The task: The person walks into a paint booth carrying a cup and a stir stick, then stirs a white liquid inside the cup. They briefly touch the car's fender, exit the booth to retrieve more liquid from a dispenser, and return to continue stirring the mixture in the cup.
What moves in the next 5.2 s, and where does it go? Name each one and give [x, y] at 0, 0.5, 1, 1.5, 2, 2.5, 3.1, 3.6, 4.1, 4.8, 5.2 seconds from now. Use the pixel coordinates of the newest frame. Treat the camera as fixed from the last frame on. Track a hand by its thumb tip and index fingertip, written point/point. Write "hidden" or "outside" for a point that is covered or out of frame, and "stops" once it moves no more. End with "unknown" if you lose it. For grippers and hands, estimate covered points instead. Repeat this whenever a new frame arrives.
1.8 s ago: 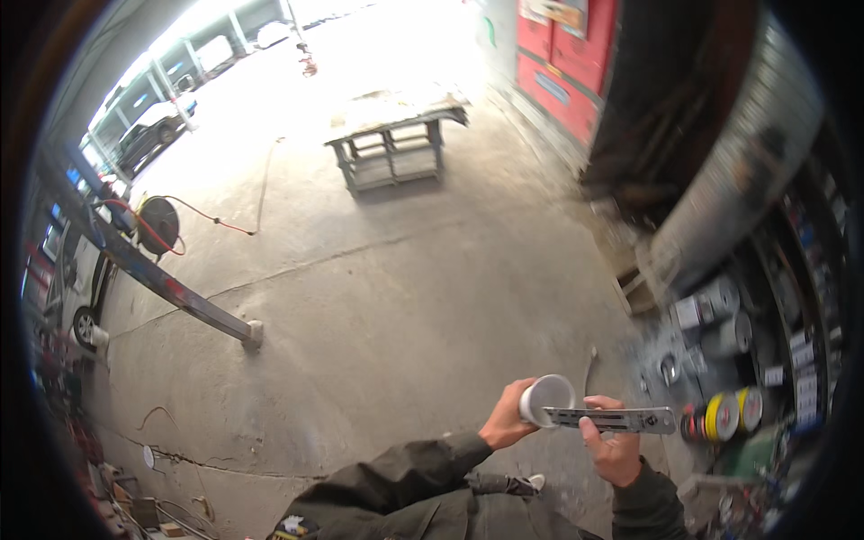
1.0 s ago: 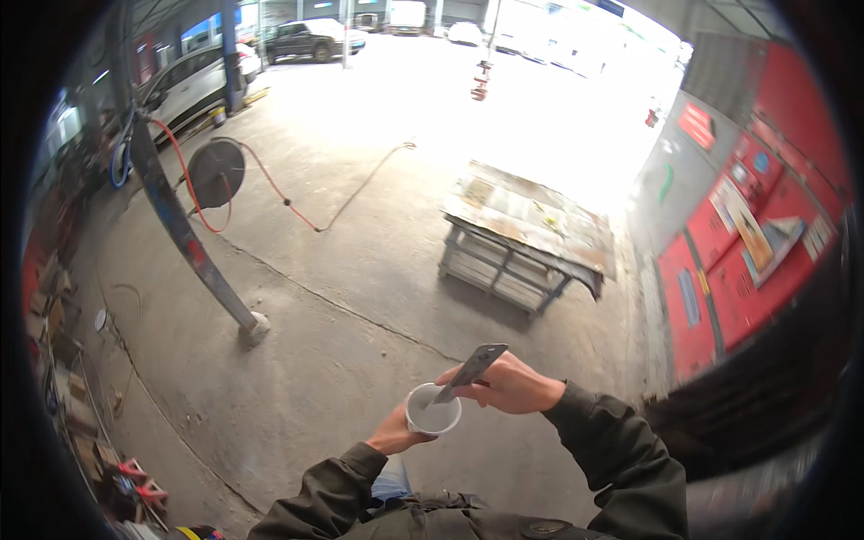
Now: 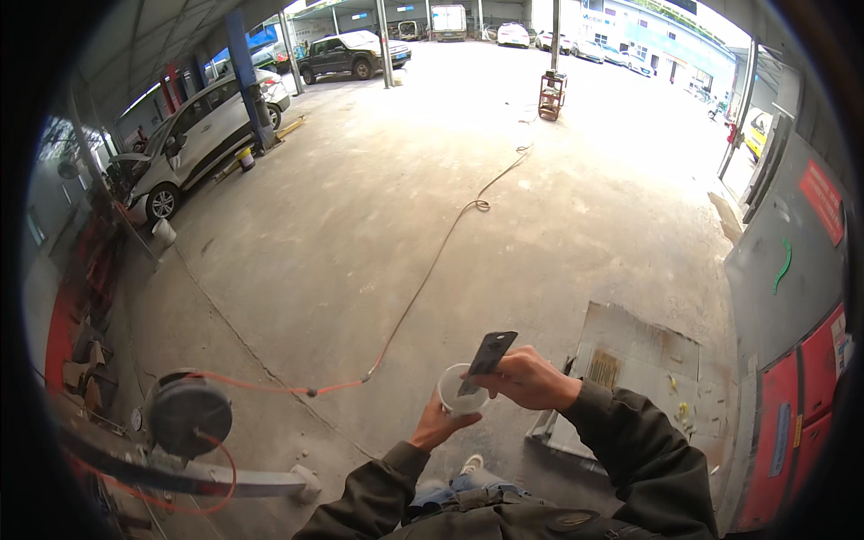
white paint cup: [462, 390] [518, 211] [584, 167] [617, 141] [637, 125] [656, 123] [685, 131] [710, 144] [729, 153] [752, 174] [766, 186]
metal stir stick: [486, 360] [541, 176] [611, 131] [628, 115] [647, 112] [669, 107] [693, 121] [718, 131] [738, 141] [759, 166] [774, 180]
left hand: [478, 417]/[462, 378] [526, 223]/[518, 215] [586, 173]/[584, 169] [617, 142]/[616, 142] [638, 126]/[637, 127] [657, 124]/[656, 125] [684, 130]/[686, 133] [709, 142]/[710, 145] [727, 151]/[730, 154] [751, 173]/[752, 174] [766, 185]/[768, 187]
right hand: [479, 381]/[466, 373] [533, 183]/[529, 185] [607, 129]/[602, 140] [621, 118]/[619, 118] [642, 113]/[640, 114] [667, 106]/[666, 109] [689, 120]/[688, 120] [713, 130]/[713, 130] [734, 140]/[734, 141] [756, 165]/[757, 166] [772, 179]/[772, 179]

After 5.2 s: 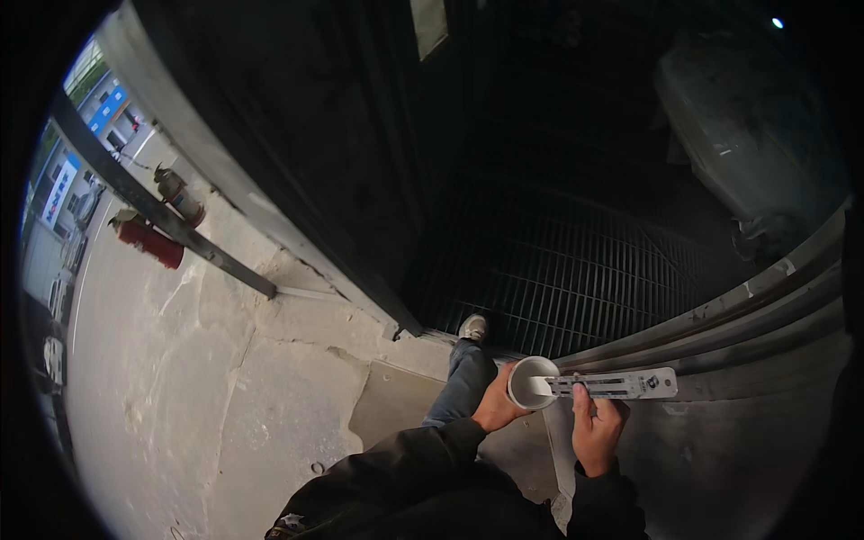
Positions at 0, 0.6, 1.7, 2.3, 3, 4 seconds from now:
white paint cup: [533, 383] [588, 220] [685, 133] [743, 170] [792, 224] [841, 275]
metal stir stick: [605, 385] [683, 199] [737, 96] [780, 131] [822, 202] hidden
left hand: [544, 406]/[537, 367] [597, 235]/[599, 206] [691, 148]/[693, 143] [739, 173]/[747, 175] [789, 222]/[795, 226] [840, 275]/[841, 274]
right hand: [581, 394]/[580, 389] [648, 180]/[647, 170] [735, 99]/[735, 86] [776, 135]/[782, 125] [819, 203]/[821, 195] unknown

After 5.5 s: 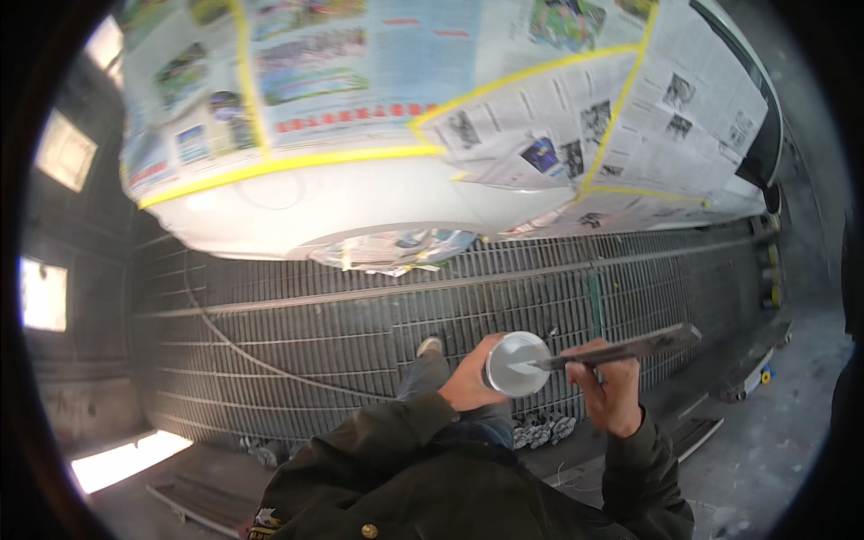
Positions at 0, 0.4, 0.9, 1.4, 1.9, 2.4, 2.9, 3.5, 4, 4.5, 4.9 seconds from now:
white paint cup: [517, 364] [501, 297] [499, 261] [505, 259] [503, 261] [505, 263] [508, 261] [507, 273] [500, 260] [500, 243] [499, 240]
metal stir stick: [614, 351] [548, 273] [538, 232] [540, 230] [524, 248] [545, 235] [528, 251] [543, 252] [541, 229] [537, 208] [528, 208]
left hand: [510, 393]/[512, 335] [499, 316]/[500, 284] [501, 283]/[495, 253] [509, 280]/[498, 250] [507, 282]/[498, 253] [505, 282]/[497, 253] [509, 281]/[504, 250] [509, 294]/[501, 264] [505, 281]/[494, 252] [506, 265]/[492, 236] [507, 262]/[492, 233]
right hand: [568, 363]/[564, 355] [530, 285]/[532, 283] [530, 242]/[536, 250] [532, 238]/[534, 242] [516, 252]/[521, 244] [533, 249]/[543, 245] [523, 256]/[534, 261] [528, 259]/[531, 248] [529, 242]/[537, 249] [527, 217]/[531, 223] [524, 214]/[525, 216]

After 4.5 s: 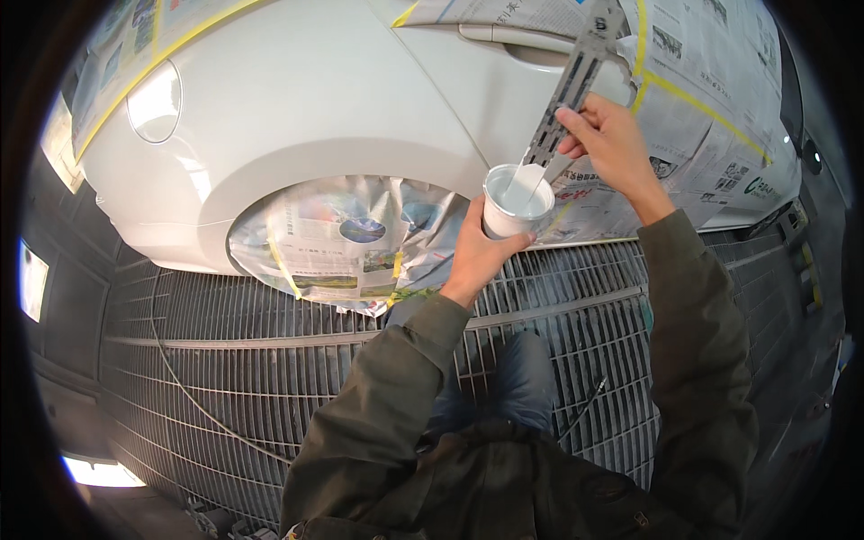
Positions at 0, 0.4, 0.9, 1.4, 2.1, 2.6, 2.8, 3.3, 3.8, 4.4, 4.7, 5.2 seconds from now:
white paint cup: [517, 201] [514, 193] [506, 189] [506, 194] [504, 196] [495, 264] [474, 290] [366, 348] [331, 376] [309, 388] [306, 387] [269, 417]
metal stir stick: [570, 94] [554, 94] [545, 95] [543, 97] [548, 92] [519, 159] [464, 185] [269, 247] [215, 307] [190, 337] [187, 334] [118, 361]
left hand: [534, 238]/[501, 195] [534, 230]/[500, 190] [526, 224]/[491, 186] [523, 228]/[491, 192] [522, 231]/[488, 191] [506, 304]/[493, 261] [496, 327]/[479, 278] [409, 370]/[384, 319] [369, 393]/[330, 340] [351, 397]/[314, 348] [346, 401]/[309, 350] [301, 446]/[259, 377]
right hand: [557, 113]/[566, 133] [549, 104]/[552, 120] [542, 98]/[554, 119] [534, 114]/[549, 135] [540, 103]/[556, 127] [519, 180]/[524, 195] [577, 130]/[552, 150] [267, 80]/[269, 49] [212, 164]/[231, 66] [148, 145]/[164, 60] [112, 123]/[138, 44] [261, 202]/[245, 212]

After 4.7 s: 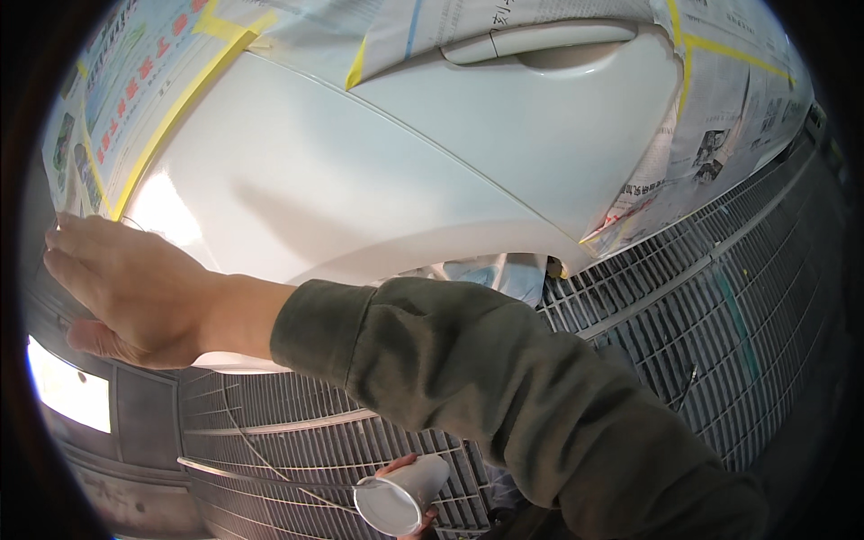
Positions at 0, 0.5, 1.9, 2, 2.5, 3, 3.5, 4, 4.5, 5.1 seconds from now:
white paint cup: [398, 497] outside hidden hidden hidden hidden hidden hidden hidden hidden
metal stir stick: [263, 478] [207, 527] hidden hidden hidden hidden hidden hidden hidden hidden
left hand: [443, 504]/[392, 455] outside/[348, 505] unknown
right hand: [85, 359]/[63, 258] [279, 384]/[272, 375] [169, 455]/[180, 457] [165, 440]/[174, 442] [122, 467]/[126, 470] unknown

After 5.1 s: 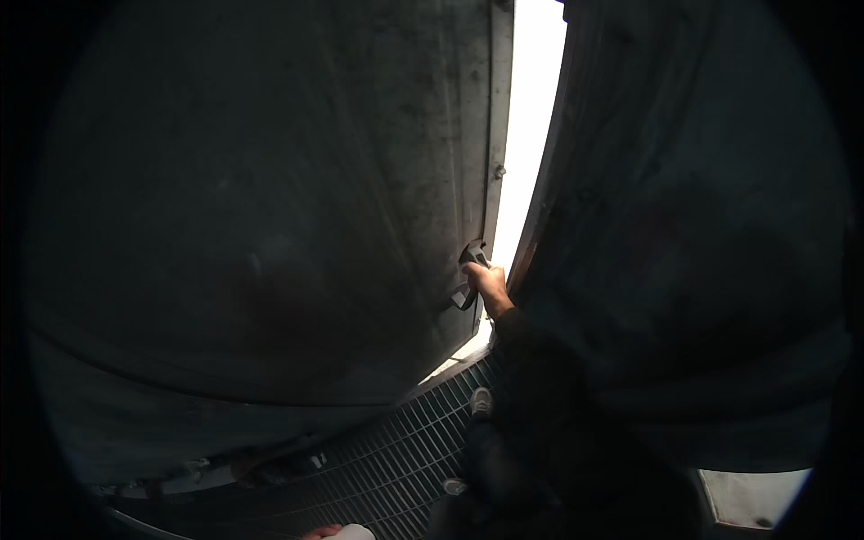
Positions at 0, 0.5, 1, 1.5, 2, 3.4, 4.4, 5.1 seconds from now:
white paint cup: [351, 533] [184, 365] [493, 402] [584, 391] [592, 379] [609, 448] hidden hidden
metal stir stick: [142, 525] [132, 306] [488, 324] [620, 325] [626, 298] [662, 367] hidden hidden
gray metal booth door: [283, 216] [139, 64] outside [656, 137] [661, 115] [507, 95] hidden hidden
left hand: [331, 519]/[280, 477] [191, 339]/[209, 318] [446, 391]/[442, 316] [583, 406]/[591, 358] [588, 402]/[595, 350] [602, 467]/[607, 425] unknown
right hand: [464, 263]/[467, 270] [303, 180]/[306, 189] [508, 290]/[497, 302] [599, 313]/[584, 315] [617, 316]/[605, 321] [710, 404]/[710, 390] unknown

